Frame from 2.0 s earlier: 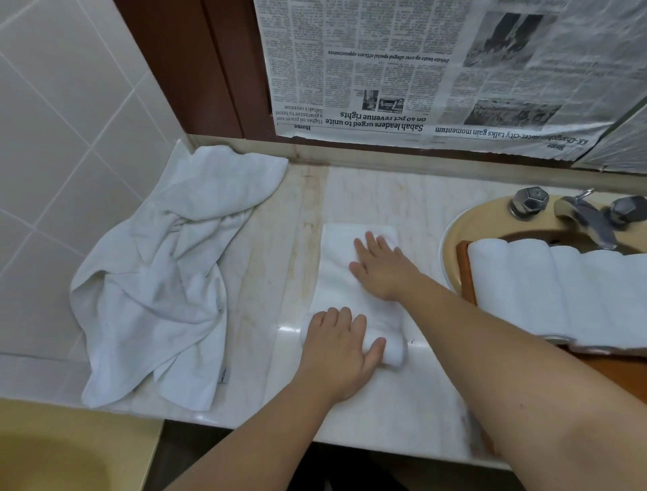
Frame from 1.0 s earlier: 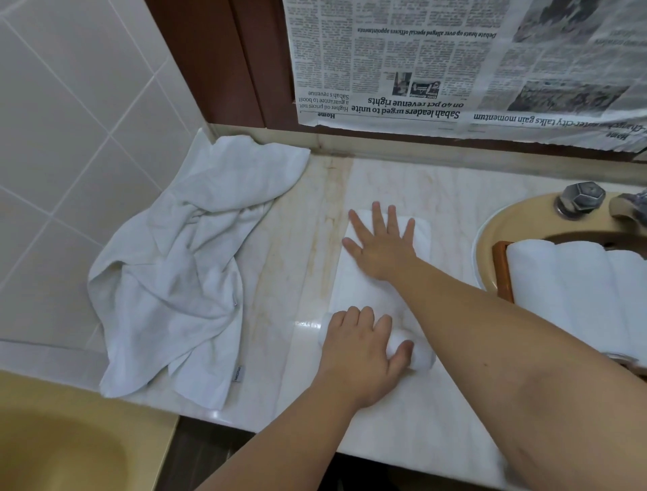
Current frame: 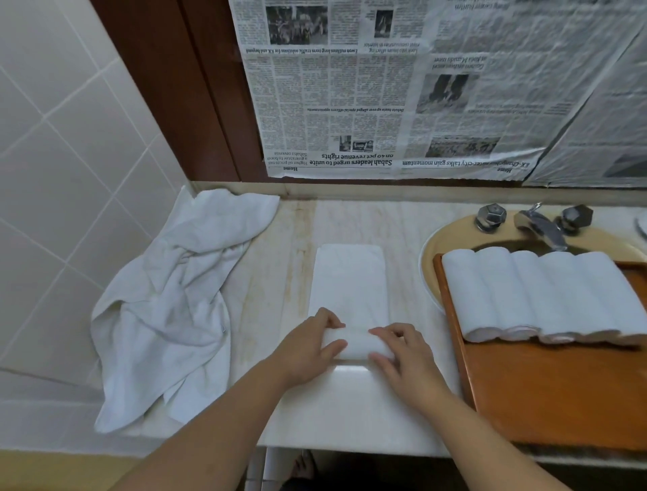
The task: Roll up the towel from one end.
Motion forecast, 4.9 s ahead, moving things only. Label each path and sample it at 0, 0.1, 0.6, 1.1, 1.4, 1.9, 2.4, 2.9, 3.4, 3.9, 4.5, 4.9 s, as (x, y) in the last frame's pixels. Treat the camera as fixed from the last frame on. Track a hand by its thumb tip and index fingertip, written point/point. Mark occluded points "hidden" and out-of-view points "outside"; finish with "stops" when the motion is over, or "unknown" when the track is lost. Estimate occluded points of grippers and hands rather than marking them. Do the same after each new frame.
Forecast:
left hand: (344, 343)/(342, 328) (336, 351)/(334, 332) (332, 337)/(327, 328) (323, 353)/(320, 332) (316, 323)/(323, 319) (337, 342)/(324, 322) (326, 327)/(321, 315) (328, 317)/(325, 308) (331, 318)/(328, 306) (332, 294)/(318, 291) (316, 289)/(315, 291) (332, 291)/(319, 288)
right hand: (374, 354)/(371, 332) (375, 354)/(372, 334) (377, 333)/(383, 320) (383, 350)/(381, 331) (378, 324)/(374, 318) (366, 304)/(396, 307) (376, 316)/(373, 304) (366, 292)/(378, 296) (373, 293)/(369, 299) (379, 286)/(379, 296) (383, 284)/(388, 294) (373, 311)/(382, 298)

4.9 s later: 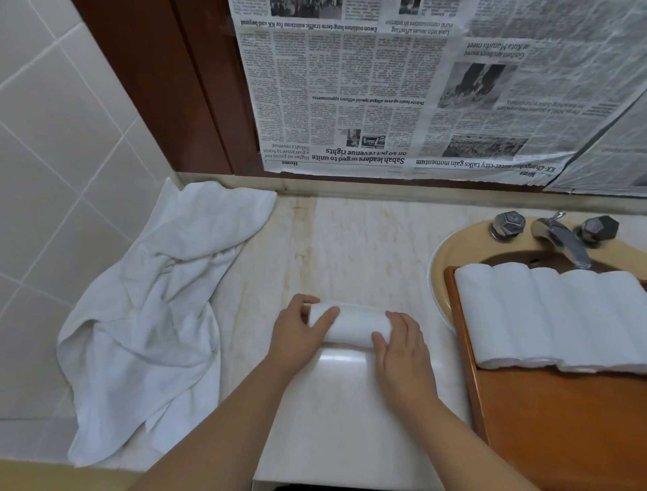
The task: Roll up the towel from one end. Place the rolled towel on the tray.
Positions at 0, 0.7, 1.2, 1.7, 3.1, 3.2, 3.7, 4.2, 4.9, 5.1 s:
white hand towel: (352, 325) (360, 306) (361, 299) (363, 294) (508, 405) (539, 415) (599, 418) (596, 425) (590, 418) (580, 424)
left hand: (336, 310)/(321, 303) (344, 285)/(331, 274) (358, 307)/(359, 275) (348, 309)/(358, 281) (528, 458)/(498, 396) (542, 459)/(531, 410) (556, 454)/(566, 387) (584, 473)/(574, 411) (582, 407)/(533, 389) (579, 410)/(533, 384)
right hand: (380, 333)/(389, 316) (384, 289)/(391, 298) (372, 298)/(379, 292) (372, 307)/(376, 280) (539, 423)/(517, 374) (565, 434)/(551, 381) (644, 437)/outside (632, 405)/(607, 382) (633, 424)/(601, 378) (615, 437)/(598, 396)

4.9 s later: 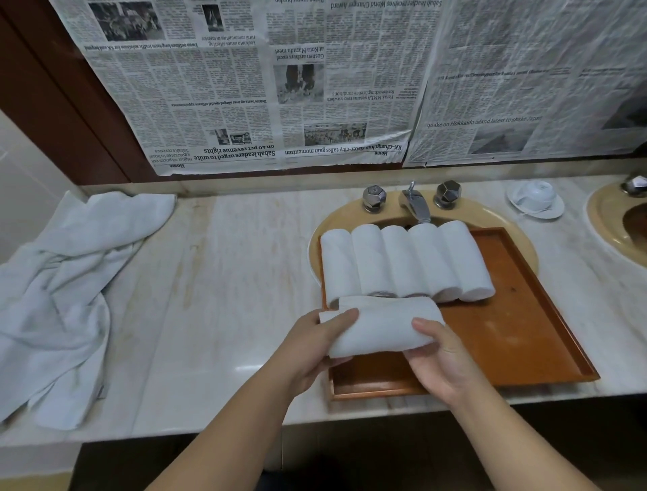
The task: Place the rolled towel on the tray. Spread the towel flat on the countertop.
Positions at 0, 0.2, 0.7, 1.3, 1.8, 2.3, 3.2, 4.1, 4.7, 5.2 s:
white hand towel: (382, 325) (376, 331) (377, 329) (376, 324) (374, 317) (375, 317) (378, 317) (376, 322) (388, 311) (388, 311)
white hand towel with label: (56, 307) (56, 307) (56, 307) (56, 307) (56, 307) (56, 307) (56, 307) (56, 307) (56, 307) (87, 313)
left hand: (358, 311)/(348, 313) (357, 314)/(341, 307) (367, 331)/(347, 304) (361, 342)/(344, 307) (360, 319)/(336, 300) (351, 309)/(329, 310) (347, 311)/(333, 315) (323, 303)/(312, 299) (53, 330)/(22, 314) outside
right hand: (406, 321)/(405, 298) (404, 338)/(405, 313) (407, 325)/(412, 310) (406, 327)/(417, 304) (405, 308)/(420, 303) (407, 308)/(421, 300) (406, 317)/(423, 298) (384, 303)/(407, 275) (113, 312)/(115, 271) (22, 343)/(29, 312)

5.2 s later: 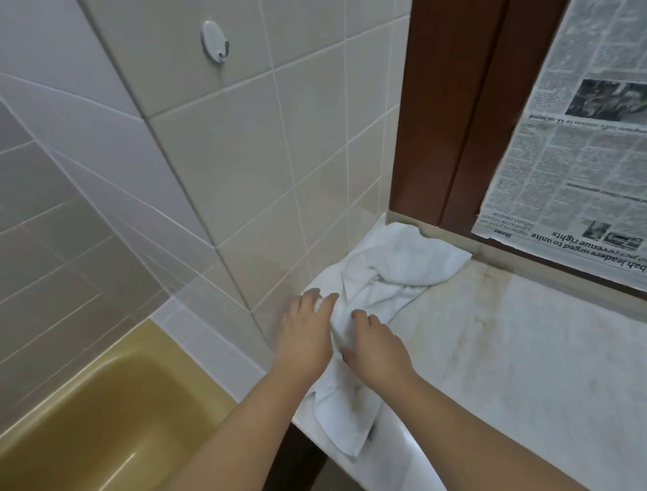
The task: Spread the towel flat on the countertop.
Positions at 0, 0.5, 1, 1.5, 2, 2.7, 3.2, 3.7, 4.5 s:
white hand towel with label: (349, 319) (354, 319) (361, 338) (399, 296) (611, 305) outside hidden outside outside
left hand: (320, 330)/(332, 294) (330, 300)/(332, 301) (358, 303)/(357, 291) (395, 230)/(389, 242) outside unknown
right hand: (346, 348)/(355, 320) (360, 328)/(360, 311) (377, 291)/(365, 278) (454, 222)/(431, 202) outside unknown

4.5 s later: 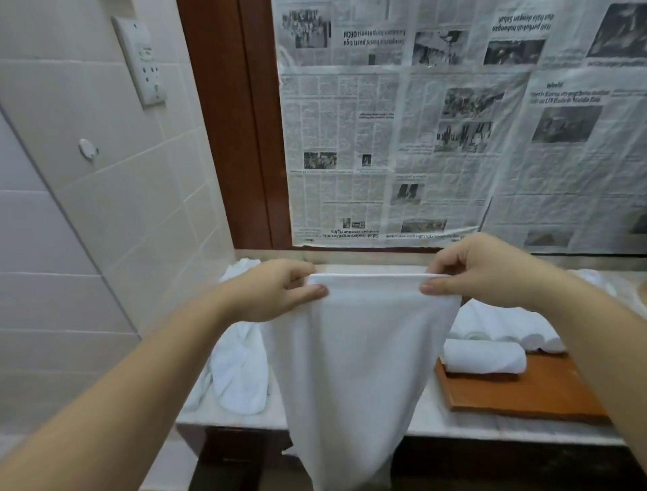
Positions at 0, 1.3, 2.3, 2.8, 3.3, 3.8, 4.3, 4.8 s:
white hand towel with label: (356, 370) (360, 360) (353, 328) (348, 331) (347, 324) (329, 310) (335, 323) (344, 326)
left hand: (328, 295)/(300, 300) (303, 287)/(302, 290) (308, 266)/(295, 271) (378, 309)/(371, 313) (396, 323)/(391, 332) (341, 299)/(343, 316) (320, 326)/(316, 337) (324, 328)/(322, 339)
right hand: (421, 294)/(432, 298) (413, 293)/(413, 295) (392, 268)/(394, 275) (388, 276)/(390, 277) (382, 258)/(382, 255) (351, 247)/(351, 249) (334, 281)/(338, 280) (344, 270)/(344, 268)

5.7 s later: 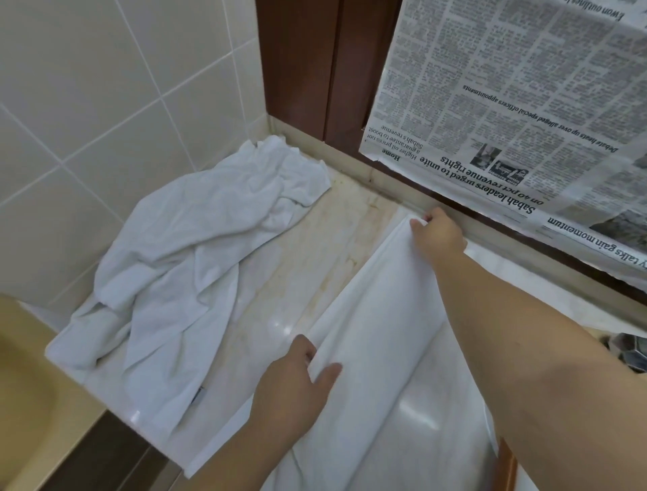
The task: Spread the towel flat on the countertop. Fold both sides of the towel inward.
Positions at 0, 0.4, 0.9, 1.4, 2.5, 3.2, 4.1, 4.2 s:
white hand towel with label: (364, 349) (347, 380) (341, 386) (338, 388) (343, 387) (326, 398) (331, 378) (331, 369)
left hand: (333, 356)/(315, 362) (284, 454)/(277, 454) (249, 454)/(222, 485) (248, 437)/(224, 473) (224, 437)/(212, 453) outside (336, 443)/(284, 383) (340, 448)/(284, 382)
right hand: (416, 221)/(424, 225) (414, 222)/(426, 222) (417, 223)/(425, 224) (419, 221)/(425, 224) (417, 220)/(438, 214) (353, 279)/(377, 256) (309, 394)/(305, 343) (328, 365)/(329, 317)

